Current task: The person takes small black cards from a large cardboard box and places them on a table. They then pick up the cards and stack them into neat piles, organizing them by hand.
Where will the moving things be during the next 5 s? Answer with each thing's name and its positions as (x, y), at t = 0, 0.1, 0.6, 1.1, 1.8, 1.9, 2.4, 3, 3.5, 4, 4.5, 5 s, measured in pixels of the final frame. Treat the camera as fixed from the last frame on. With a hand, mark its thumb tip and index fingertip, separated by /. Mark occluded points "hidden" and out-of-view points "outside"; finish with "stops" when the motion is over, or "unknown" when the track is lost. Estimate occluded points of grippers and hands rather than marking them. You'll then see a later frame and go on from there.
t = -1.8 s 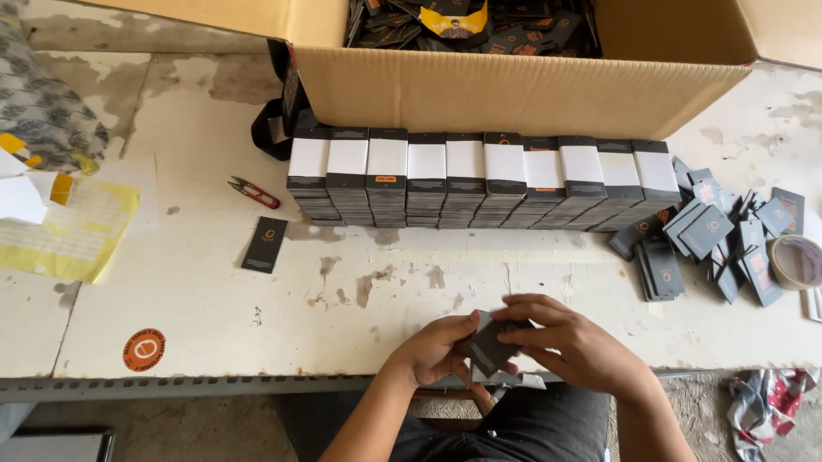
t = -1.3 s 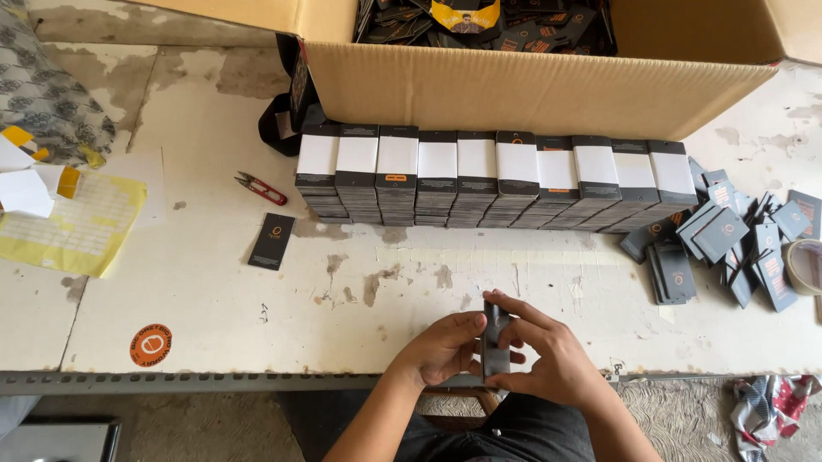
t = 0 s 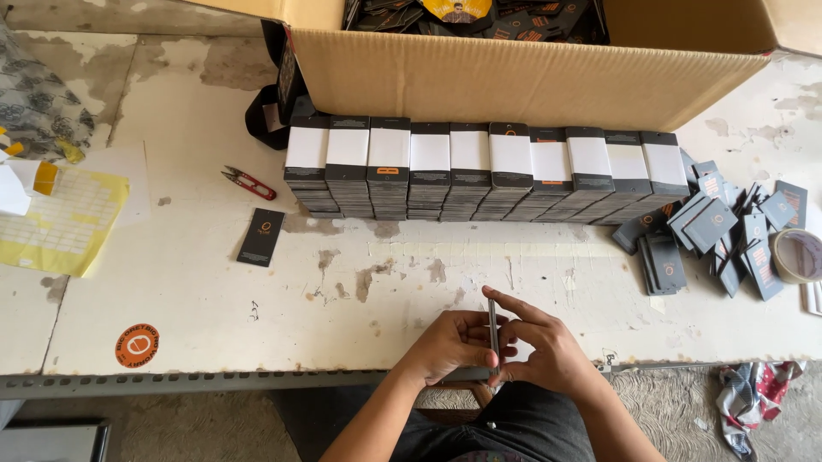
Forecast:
stack of black cards: (493, 336) (493, 337) (493, 336) (481, 327) (480, 322) (480, 323) (490, 329) (494, 340) stops
black card with orange print: (665, 262) (665, 262) (665, 262) (665, 262) (663, 272) (664, 272) (541, 339) (503, 336) hidden hidden hidden hidden
left hand: (499, 360)/(509, 335) (498, 360)/(509, 336) (492, 335)/(505, 317) (483, 335)/(496, 312) (473, 329)/(487, 302) (473, 330)/(486, 301) (499, 348)/(497, 308) (501, 356)/(503, 319) (493, 344)/(502, 317) (499, 350)/(506, 320) (502, 357)/(508, 336) (495, 357)/(507, 331)
right hand: (489, 377)/(507, 353) (490, 376)/(510, 353) (488, 362)/(511, 347) (515, 358)/(519, 302) (652, 298)/(664, 284) (660, 295)/(665, 280) (555, 333)/(570, 297) (505, 333)/(503, 298) (495, 404)/(499, 341) (485, 378)/(505, 347) (487, 378)/(504, 349) (641, 297)/(661, 274)

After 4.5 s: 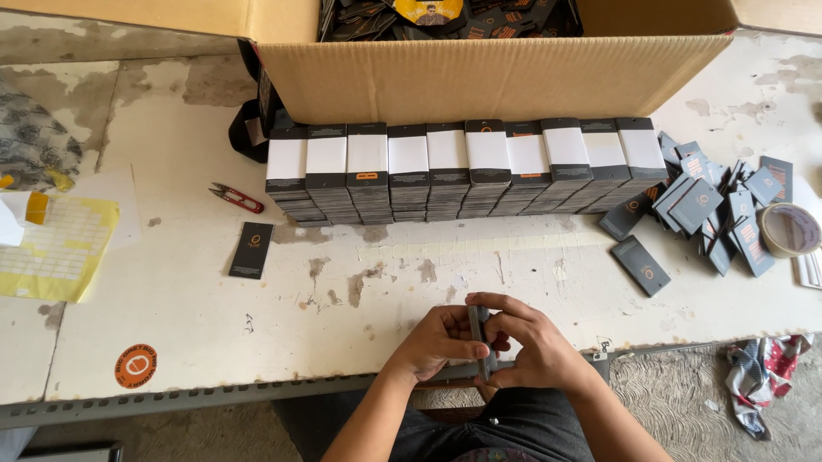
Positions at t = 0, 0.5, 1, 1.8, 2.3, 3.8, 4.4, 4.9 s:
stack of black cards: (480, 340) (478, 336) (476, 329) (467, 329) (473, 335) (471, 325) stops
black card with orange logo: (640, 266) (639, 265) (574, 289) (489, 321) hidden hidden hidden hidden
black card with orange print: hidden hidden hidden (561, 280) (561, 280) (507, 316) (476, 321) hidden
left hand: (490, 352)/(497, 331) (483, 352)/(494, 326) (478, 340)/(490, 316) (470, 331)/(480, 322) (471, 334)/(489, 327) (476, 339)/(478, 311) (474, 340)/(480, 305) (463, 333)/(477, 303)
right hand: (478, 374)/(492, 344) (630, 283)/(648, 259) (571, 312)/(577, 284) (486, 360)/(489, 331) (480, 376)/(484, 336) (525, 316)/(514, 305) (480, 361)/(477, 325) (506, 357)/(498, 334)

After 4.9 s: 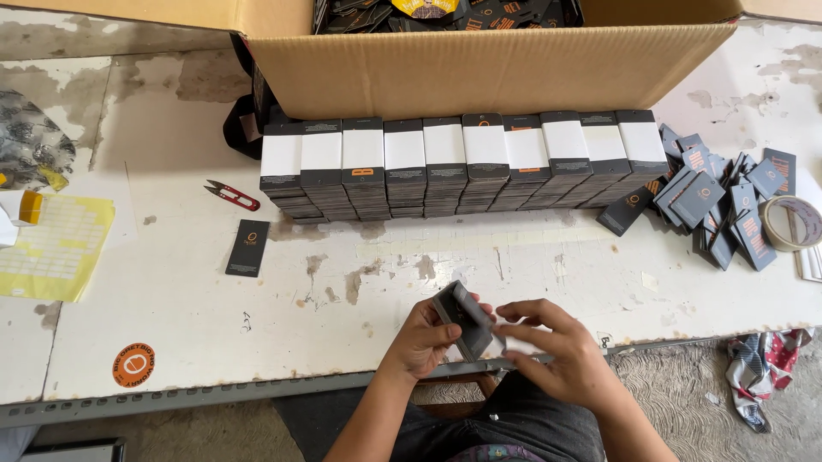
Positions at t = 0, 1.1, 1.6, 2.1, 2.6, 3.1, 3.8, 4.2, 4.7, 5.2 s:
stack of black cards: (462, 321) (473, 336) (475, 333) (480, 337) (479, 334) (480, 336) (475, 347) (482, 338) (476, 328) (479, 331)
black card with orange logo: (625, 209) (625, 209) (625, 209) (625, 209) (625, 209) (625, 209) (625, 209) (625, 209) (625, 209) (626, 247)
left hand: (461, 329)/(475, 300) (470, 336)/(486, 318) (481, 338)/(491, 320) (484, 343)/(491, 328) (485, 341)/(492, 326) (486, 343)/(495, 324) (479, 331)/(488, 308) (490, 359)/(499, 335) (485, 340)/(495, 319) (488, 343)/(495, 324)
right hand: (504, 354)/(496, 331) (485, 316)/(471, 298) (476, 383)/(470, 290) (477, 369)/(468, 293) (474, 396)/(470, 284) (474, 379)/(474, 288) (472, 387)/(469, 300) (479, 385)/(476, 291) (516, 386)/(505, 267) (605, 260)/(622, 269)

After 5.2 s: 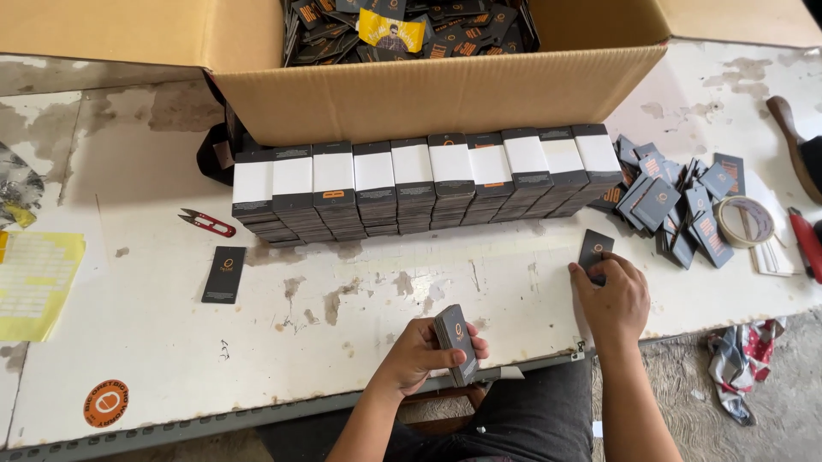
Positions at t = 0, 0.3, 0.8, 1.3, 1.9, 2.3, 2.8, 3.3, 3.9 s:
stack of black cards: (456, 344) (454, 340) (450, 338) (455, 344) (456, 351) (460, 353) (462, 353) (472, 312) (479, 316)
black card with orange logo: (595, 254) (583, 271) (457, 332) hidden hidden hidden hidden hidden hidden
left hand: (465, 356)/(472, 337) (465, 351)/(472, 332) (466, 347)/(465, 327) (467, 356)/(473, 335) (472, 360)/(476, 339) (465, 360)/(474, 341) (475, 342)/(479, 333) (479, 344)/(459, 318) (470, 335)/(464, 325)
right hand: (576, 268)/(594, 276) (577, 296)/(587, 264) (474, 358)/(462, 332) (459, 399)/(469, 355) (461, 391)/(466, 348) (463, 397)/(481, 353) (464, 403)/(466, 335) (453, 344)/(496, 290) (497, 303)/(491, 296)

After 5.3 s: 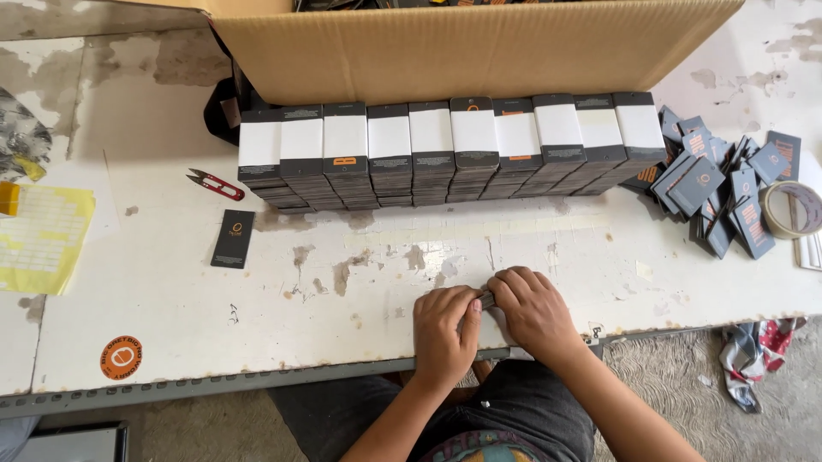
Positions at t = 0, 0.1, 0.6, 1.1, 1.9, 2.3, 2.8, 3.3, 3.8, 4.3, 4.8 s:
stack of black cards: (484, 299) (483, 299) (490, 299) (484, 323) (453, 288) (455, 284) (463, 278) (446, 275) (450, 279) (454, 284) (461, 293)
black card with orange logo: hidden hidden hidden hidden hidden (550, 288) (511, 281) (559, 260) (462, 276) hidden hidden
left hand: (475, 301)/(480, 295) (483, 306)/(479, 295) (479, 311)/(474, 296) (495, 332)/(495, 331) (474, 273)/(479, 276) (471, 267)/(487, 271) (502, 299)/(500, 281) (449, 256)/(471, 259) (464, 292)/(483, 269) (469, 271)/(483, 276) (449, 274)/(480, 261)
right hand: (497, 298)/(492, 287) (497, 299)/(493, 288) (500, 300)/(499, 283) (490, 327)/(485, 310) (656, 198)/(683, 176) (569, 292)/(572, 277) (543, 269)/(545, 261) (578, 255)/(588, 255) (475, 297)/(488, 294) (461, 354)/(470, 272) (475, 315)/(447, 245)

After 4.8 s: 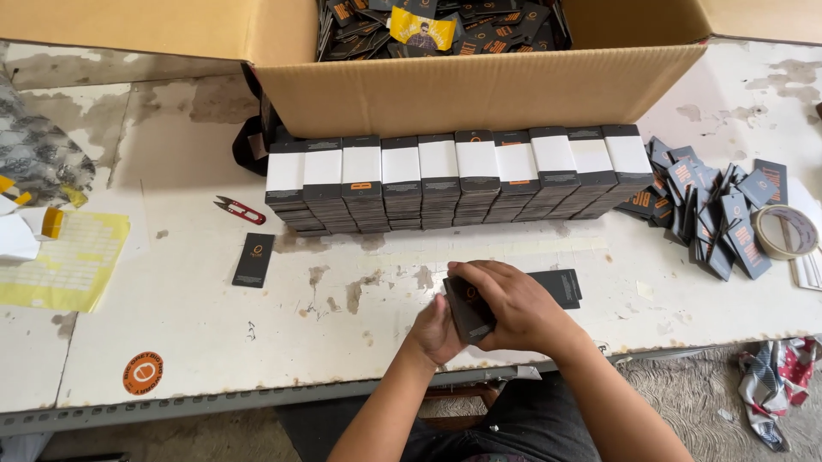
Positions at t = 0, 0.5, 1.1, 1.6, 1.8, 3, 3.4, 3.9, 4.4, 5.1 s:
stack of black cards: (467, 309) (462, 316) (453, 304) (442, 302) stops
black card with orange logo: (556, 287) (556, 287) (539, 294) (535, 289) (492, 307) hidden hidden hidden hidden hidden
black card with orange logo: hidden hidden hidden hidden (546, 290) (545, 294) (539, 293) (446, 302) (450, 295) (444, 299)
left hand: (455, 292)/(484, 281) (458, 304)/(480, 284) (435, 295)/(473, 274) (425, 302)/(454, 269) (428, 305)/(460, 271) (426, 303)/(460, 271) (421, 303)/(456, 271) (419, 315)/(463, 270) (426, 306)/(461, 269) (429, 311)/(455, 273)
right hand: (481, 331)/(454, 262) (474, 353)/(441, 267) (562, 311)/(554, 275) (553, 316)/(556, 289) (514, 338)/(514, 308) (556, 322)/(556, 295) (555, 328)/(552, 300) (466, 333)/(463, 309) (466, 322)/(465, 320) (455, 332)/(455, 320)

